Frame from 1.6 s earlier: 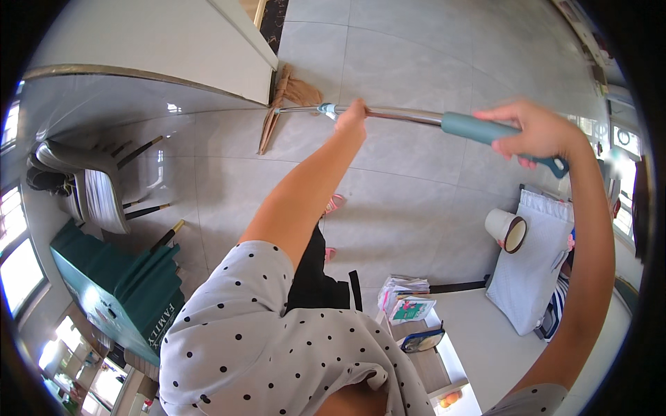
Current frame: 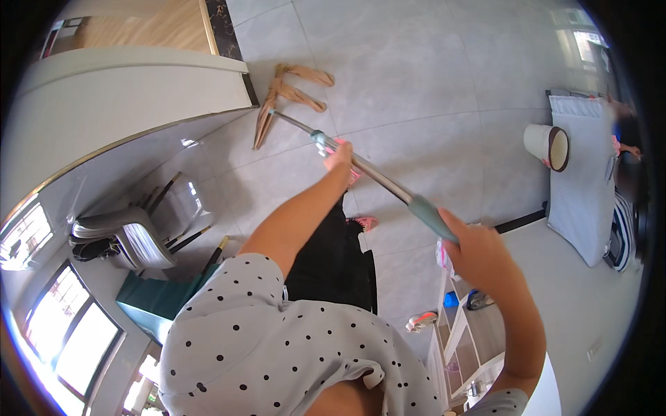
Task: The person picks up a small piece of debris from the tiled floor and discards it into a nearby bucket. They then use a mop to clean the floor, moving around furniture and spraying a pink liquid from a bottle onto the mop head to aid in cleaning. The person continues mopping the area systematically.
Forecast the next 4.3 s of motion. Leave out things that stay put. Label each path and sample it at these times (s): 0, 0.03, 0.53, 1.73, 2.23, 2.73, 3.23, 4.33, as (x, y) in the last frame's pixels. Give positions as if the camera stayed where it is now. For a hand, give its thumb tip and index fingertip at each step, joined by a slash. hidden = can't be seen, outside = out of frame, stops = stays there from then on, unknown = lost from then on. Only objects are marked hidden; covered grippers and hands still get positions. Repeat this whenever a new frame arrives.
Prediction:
mop with green handle and tan cloth: (335, 148) (342, 150) (434, 196) (402, 286) (474, 210) (410, 247) (389, 277) (422, 254)
pink spray bottle: (341, 158) (343, 160) (445, 222) (389, 297) (440, 190) (387, 249) (356, 271) (401, 232)
left hand: (353, 149)/(347, 156) (357, 153)/(350, 160) (447, 218)/(443, 224) (395, 299)/(388, 299) (449, 207)/(441, 201) (386, 258)/(387, 244) (354, 289)/(352, 281) (393, 246)/(392, 236)
right hand: (453, 248)/(453, 214) (456, 252)/(456, 219) (485, 363)/(500, 336) (359, 397)/(354, 385) (432, 307)/(430, 288) (353, 342)/(350, 328) (321, 368)/(319, 355) (351, 304)/(349, 292)

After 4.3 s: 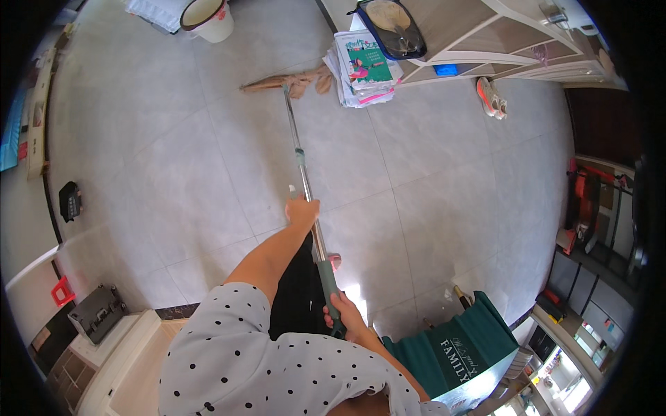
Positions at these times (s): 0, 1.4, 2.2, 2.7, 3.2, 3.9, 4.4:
mop with green handle and tan cloth: (304, 177) (247, 124) (368, 265) (377, 272) (308, 225) (449, 229) (451, 239)
pink spray bottle: (296, 198) (246, 147) (362, 293) (385, 288) (318, 237) (456, 239) (478, 246)
left hand: (314, 204)/(305, 205) (265, 137)/(262, 144) (389, 297)/(373, 291) (405, 283)/(403, 285) (329, 220)/(327, 228) (476, 232)/(461, 236) (492, 231)/(488, 232)
right hand: (332, 296)/(327, 289) (294, 193)/(292, 186) (416, 366)/(419, 351) (465, 353)/(461, 335) (408, 272)/(400, 256) (536, 262)/(528, 254) (553, 257)/(546, 245)

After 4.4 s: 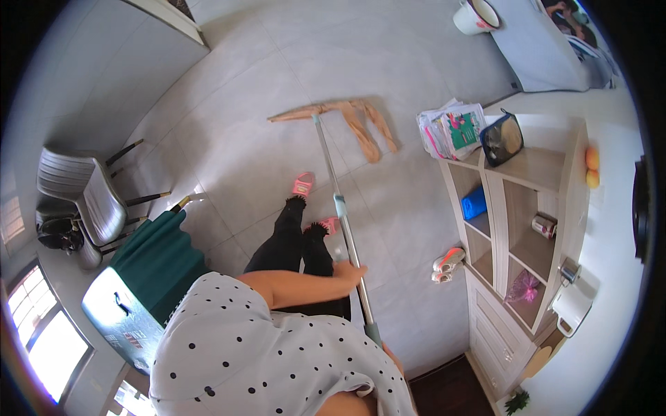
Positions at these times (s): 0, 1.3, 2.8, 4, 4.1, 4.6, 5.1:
mop with green handle and tan cloth: (344, 220) (359, 218) (437, 256) (283, 143) (282, 140) (272, 141) (257, 156)
pink spray bottle: (339, 262) (327, 230) (403, 156) (358, 92) (359, 96) (340, 95) (261, 86)
left hand: (364, 269)/(357, 269) (337, 249)/(347, 240) (460, 321)/(501, 311) (346, 298)/(346, 239) (339, 290)/(341, 229) (304, 279)/(314, 209) (295, 294)/(294, 219)
right hand: (376, 351)/(380, 337) (396, 352)/(392, 339) (406, 116)/(415, 84) (335, 65)/(339, 67) (335, 68)/(340, 70) (308, 77)/(312, 77) (224, 77)/(230, 74)

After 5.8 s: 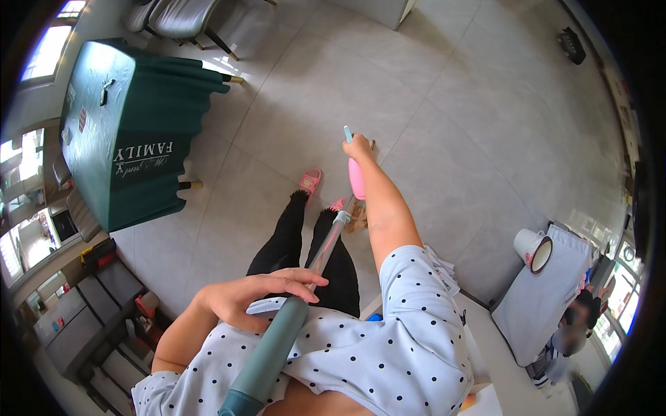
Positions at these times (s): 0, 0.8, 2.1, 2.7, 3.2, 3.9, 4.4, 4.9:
mop with green handle and tan cloth: (332, 237) (311, 226) (340, 249) (357, 285) (377, 333) (391, 337) (403, 271) (361, 123)
pink spray bottle: (357, 173) (311, 114) (392, 214) (425, 307) outside outside outside hidden
left hand: (265, 327)/(316, 305) (250, 318)/(296, 290) (317, 266)/(326, 262) (340, 290)/(346, 290) (335, 342)/(351, 344) (368, 351)/(389, 359) (411, 292)/(398, 301) (385, 169)/(379, 174)
right hand: (345, 145)/(350, 142) (301, 89)/(304, 84) (401, 179)/(405, 180) (428, 275)/(443, 264) outside (401, 373)/(377, 365) outside/(369, 401) (363, 383)/(375, 354)

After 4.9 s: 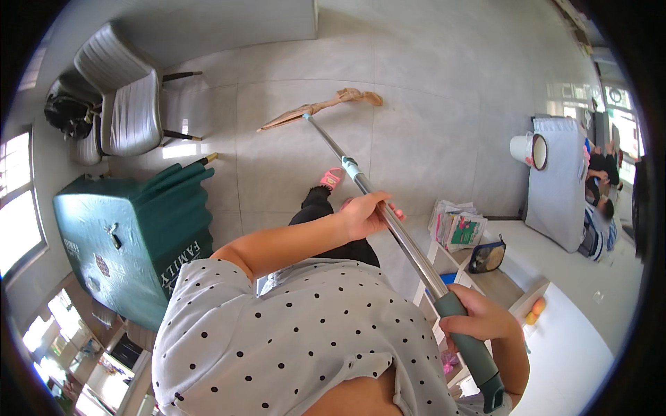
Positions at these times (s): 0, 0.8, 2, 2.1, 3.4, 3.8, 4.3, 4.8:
mop with green handle and tan cloth: (365, 187) (283, 241) (309, 178) (306, 175) (231, 60) (220, 76) (235, 73) (201, 53)
left hand: (390, 197)/(388, 203) (319, 224)/(317, 234) (335, 170)/(345, 178) (334, 168)/(344, 175) (266, 50)/(273, 51) (248, 76)/(253, 80) (265, 69)/(273, 74) (219, 49)/(229, 46)
right hand: (442, 328)/(440, 312) (401, 338)/(415, 314) (404, 223)/(405, 209) (405, 218)/(406, 204) outside (278, 55)/(289, 57) (312, 38)/(325, 41) outside

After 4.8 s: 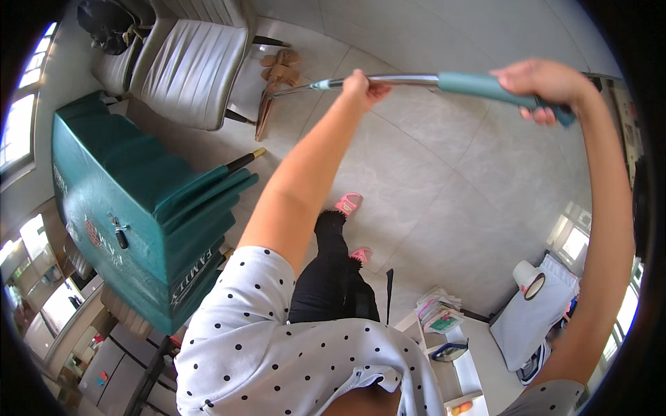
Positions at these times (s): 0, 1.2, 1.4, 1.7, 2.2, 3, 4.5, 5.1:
mop with green handle and tan cloth: (349, 82) (338, 127) (357, 154) (393, 196) (374, 310) (416, 255) (411, 302) (377, 311)
left hand: (360, 74)/(374, 79) (343, 137)/(341, 143) (364, 166)/(360, 171) (393, 210)/(387, 217) (368, 324)/(363, 326) (388, 272)/(388, 266) (373, 319)/(373, 311) (349, 305)/(344, 303)
right hand: (502, 81)/(495, 79) (390, 246)/(382, 233) (409, 272)/(402, 253) (409, 318)/(404, 300) (361, 393)/(362, 380) (397, 362)/(391, 349) (359, 384)/(354, 379) (321, 376)/(322, 365)

